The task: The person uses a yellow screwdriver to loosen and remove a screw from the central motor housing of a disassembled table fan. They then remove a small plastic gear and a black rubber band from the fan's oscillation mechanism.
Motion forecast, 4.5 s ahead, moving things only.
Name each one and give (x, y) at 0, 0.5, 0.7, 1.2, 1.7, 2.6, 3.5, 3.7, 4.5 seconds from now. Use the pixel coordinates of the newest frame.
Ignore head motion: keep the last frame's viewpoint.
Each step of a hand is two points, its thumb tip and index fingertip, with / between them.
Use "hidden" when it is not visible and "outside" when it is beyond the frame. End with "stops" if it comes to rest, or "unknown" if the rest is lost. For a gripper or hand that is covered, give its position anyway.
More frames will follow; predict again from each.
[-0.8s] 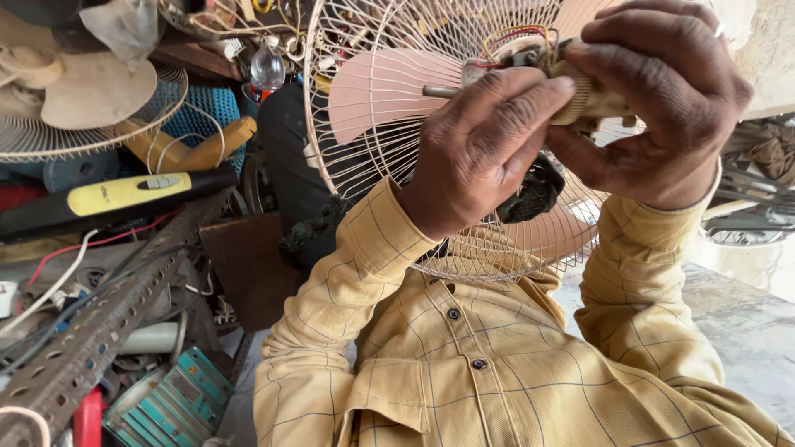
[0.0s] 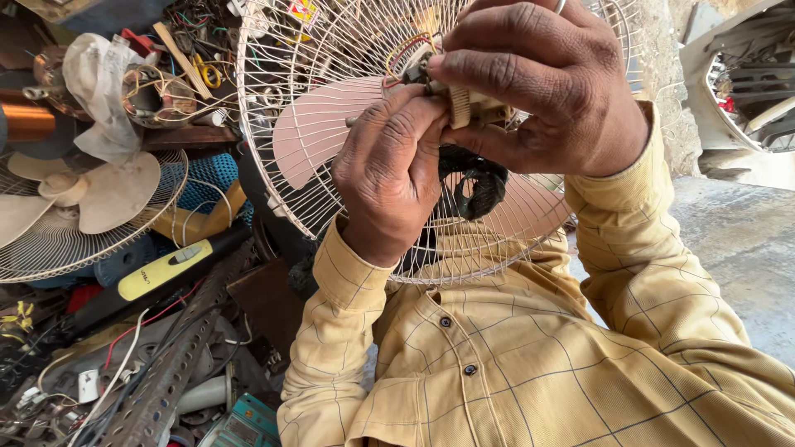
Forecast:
fan motor assembly: (462, 97) (453, 98) (454, 99) (458, 101) (451, 70) (457, 72) (462, 93) (458, 93) (464, 92)
left hand: (441, 115)/(436, 97) (426, 111)/(419, 95) (407, 109)/(408, 83) (403, 108)/(402, 90) (470, 83)/(438, 48) (469, 93)/(414, 53) (427, 110)/(427, 93) (435, 99)/(428, 82) (430, 108)/(435, 85)
right hand: (455, 133)/(449, 69) (457, 128)/(444, 65) (449, 135)/(444, 56) (447, 131)/(454, 66) (441, 111)/(429, 52) (467, 97)/(467, 28) (439, 142)/(436, 54) (434, 138)/(430, 54) (437, 138)/(436, 50)

